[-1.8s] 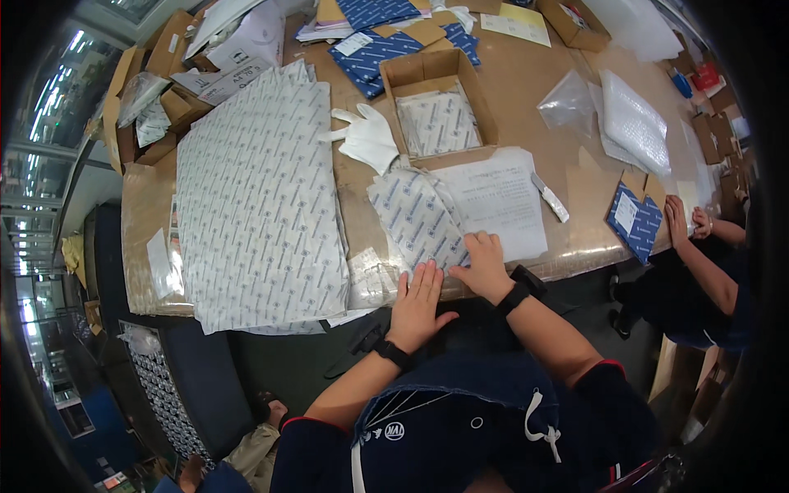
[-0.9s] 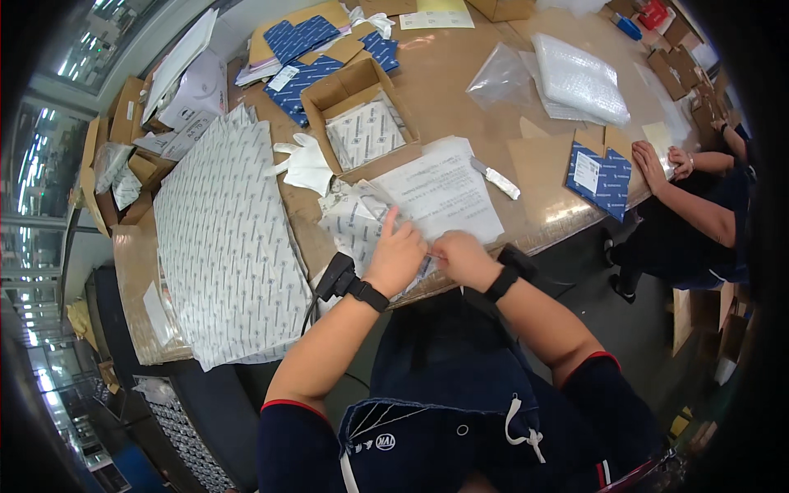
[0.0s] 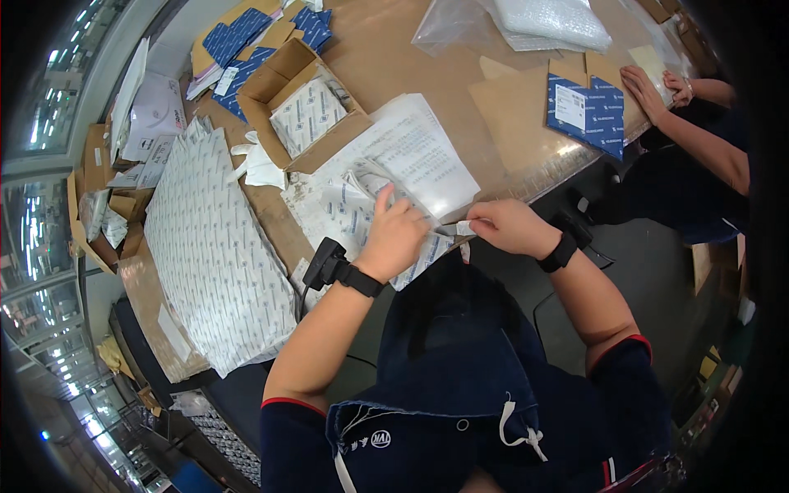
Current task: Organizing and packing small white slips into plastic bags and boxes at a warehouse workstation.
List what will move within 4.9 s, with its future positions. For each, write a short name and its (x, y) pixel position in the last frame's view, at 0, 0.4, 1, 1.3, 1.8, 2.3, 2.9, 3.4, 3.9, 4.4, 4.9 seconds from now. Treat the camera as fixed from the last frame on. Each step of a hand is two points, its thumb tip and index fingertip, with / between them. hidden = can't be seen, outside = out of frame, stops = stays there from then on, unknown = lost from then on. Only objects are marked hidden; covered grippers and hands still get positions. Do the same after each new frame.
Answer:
knife with white wrapped handle: (461, 228) (483, 239) (484, 250) (470, 268) (436, 307) (492, 165) stops
stack of printed wrapping papers: (374, 224) (393, 233) (398, 234) (401, 237) (397, 235) (404, 242) (448, 185) (438, 198) (443, 199) (440, 200) (429, 188)
cut printed wrapping sheets: hidden hidden hidden hidden hidden (266, 242) (272, 206) (309, 248) (310, 250) (313, 237) (313, 237)
left hand: (421, 236)/(422, 233) (438, 247)/(439, 241) (448, 248)/(442, 236) (449, 249)/(441, 235) (449, 246)/(441, 235) (319, 223)/(308, 225) (291, 222)/(288, 223) (368, 261)/(354, 238) (391, 292)/(358, 259) (428, 247)/(428, 238) (417, 205)/(398, 203)
right hand: (477, 224)/(476, 222) (494, 235)/(493, 237) (495, 252)/(493, 257) (476, 273)/(474, 276) (448, 308)/(446, 308) (471, 271)/(437, 233) (502, 223)/(485, 215) (494, 234)/(476, 228) (496, 232)/(480, 227) (485, 235)/(478, 223) (463, 183)/(474, 186)

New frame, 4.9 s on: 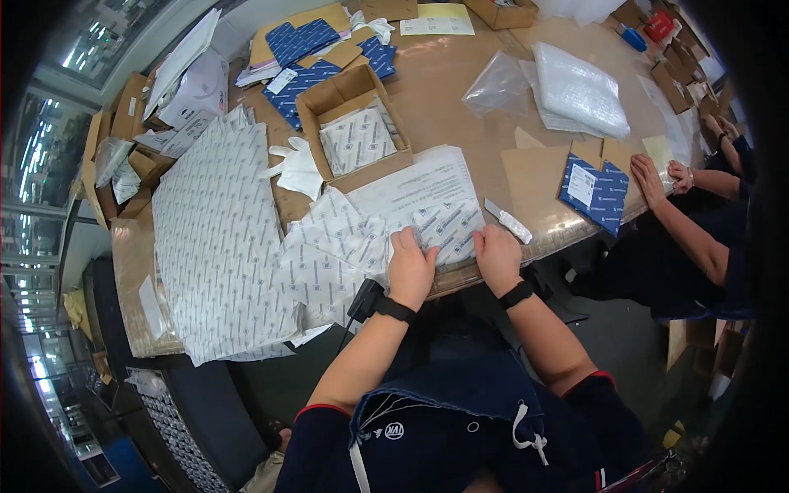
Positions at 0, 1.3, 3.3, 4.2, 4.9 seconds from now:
knife with white wrapped handle: (508, 222) (500, 216) (431, 327) (516, 208) (522, 218)
stack of printed wrapping papers: (446, 233) (458, 243) (478, 270) (457, 238) (441, 222)
small cut printed wrapping sheet: hidden hidden hidden (399, 207) (364, 219)
left hand: (433, 245)/(417, 240) (443, 241)/(446, 228) (470, 274)/(481, 247) (393, 218)/(389, 208) (353, 232)/(352, 218)
right hand: (476, 235)/(485, 239) (496, 246)/(499, 228) (446, 329)/(446, 328) (502, 242)/(507, 213) (440, 222)/(451, 199)

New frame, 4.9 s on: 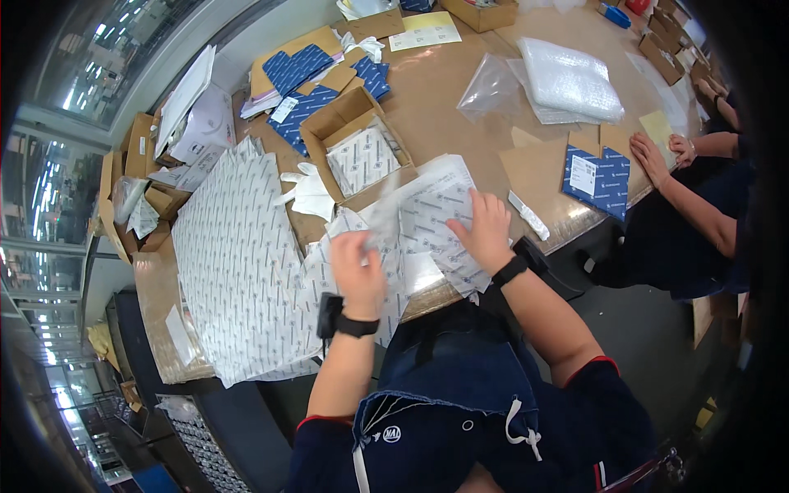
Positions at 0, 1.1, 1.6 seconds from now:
stack of printed wrapping papers: (449, 229) (464, 236) (466, 250)
small cut printed wrapping sheet: (377, 234) (364, 252) (364, 252)
left hand: (366, 248)/(363, 235) (462, 311)/(462, 280) (458, 313)/(452, 279)
right hand: (450, 228)/(458, 206) (475, 208)/(467, 175) (488, 247)/(491, 224)

